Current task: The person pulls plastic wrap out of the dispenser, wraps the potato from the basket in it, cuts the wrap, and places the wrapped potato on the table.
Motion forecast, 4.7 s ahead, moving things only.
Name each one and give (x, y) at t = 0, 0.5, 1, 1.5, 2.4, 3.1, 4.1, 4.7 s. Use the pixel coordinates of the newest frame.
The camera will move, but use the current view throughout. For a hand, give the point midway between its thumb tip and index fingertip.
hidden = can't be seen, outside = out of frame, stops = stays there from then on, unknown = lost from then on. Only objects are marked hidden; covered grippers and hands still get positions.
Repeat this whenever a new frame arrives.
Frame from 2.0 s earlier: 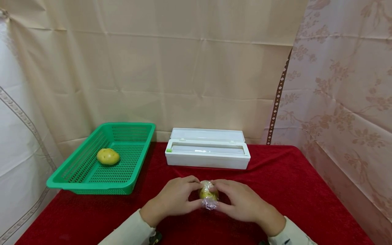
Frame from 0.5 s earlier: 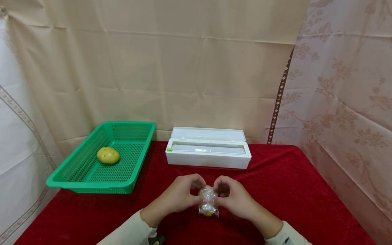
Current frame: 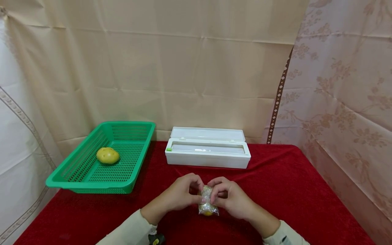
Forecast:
yellow potato in plastic wrap: (208, 201) (208, 202) (208, 201) (207, 201) (212, 191) (212, 193) (210, 199) (210, 199)
left hand: (204, 195) (206, 200) (205, 203) (204, 204) (208, 188) (209, 183) (207, 202) (207, 203)
right hand: (210, 201) (208, 195) (210, 195) (211, 201) (217, 186) (215, 178) (212, 199) (214, 200)

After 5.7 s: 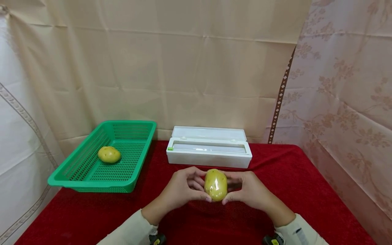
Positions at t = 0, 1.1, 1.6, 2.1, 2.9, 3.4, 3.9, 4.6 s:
yellow potato in plastic wrap: (216, 185) (246, 161) (264, 154) (273, 160) (277, 166) stops
left hand: (210, 186) (240, 163) (256, 161) (266, 168) (271, 179) (258, 188) (211, 158) (179, 148)
right hand: (219, 187) (251, 165) (269, 153) (279, 159) (284, 166) (285, 164) (279, 153) (239, 150)

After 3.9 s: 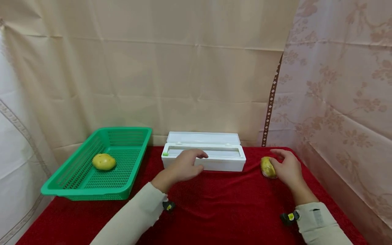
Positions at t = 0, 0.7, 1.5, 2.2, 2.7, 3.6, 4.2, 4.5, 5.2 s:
left hand: (206, 161) (175, 153) (175, 155) (174, 150) (175, 149) (174, 147) (171, 144) (171, 143) (169, 140)
right hand: (271, 154) (233, 153) (234, 154) (234, 152) (234, 150) (237, 150) (240, 147) (241, 145) (244, 141)

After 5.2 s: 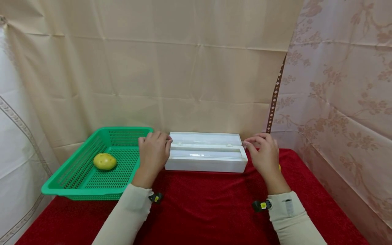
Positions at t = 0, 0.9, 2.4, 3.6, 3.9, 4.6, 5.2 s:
left hand: (171, 140) (169, 135) (165, 131) (161, 129) (160, 130) (160, 132) (159, 139)
right hand: (246, 143) (252, 138) (258, 134) (266, 132) (268, 133) (273, 137) (276, 147)

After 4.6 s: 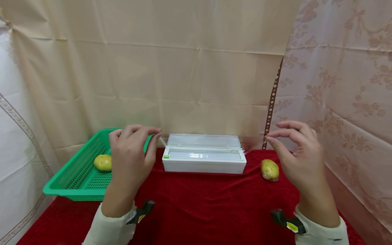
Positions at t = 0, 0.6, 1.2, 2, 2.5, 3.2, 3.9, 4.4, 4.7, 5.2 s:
clear plastic wrap sheet: (209, 146) (209, 151) (208, 167) (206, 200) stops
left hand: (160, 133) (159, 139) (158, 175) (164, 238) (165, 242) (166, 244) (167, 241) (167, 233) (165, 215) (152, 170)
right hand: (270, 138) (272, 147) (274, 186) (259, 244) outside outside outside (242, 224) (239, 196) (235, 192)

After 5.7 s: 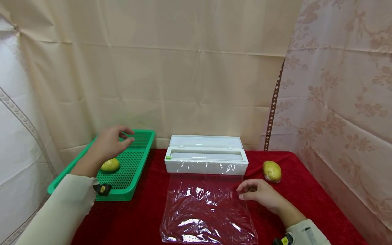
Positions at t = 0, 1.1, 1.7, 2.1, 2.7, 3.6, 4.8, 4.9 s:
yellow potato: (110, 165) (110, 165) (110, 164) (112, 164) (117, 145) (140, 140) (169, 158) (173, 161)
left hand: (135, 138) (109, 150) (112, 161) (113, 162) (121, 146) (142, 136) (171, 156) (176, 160)

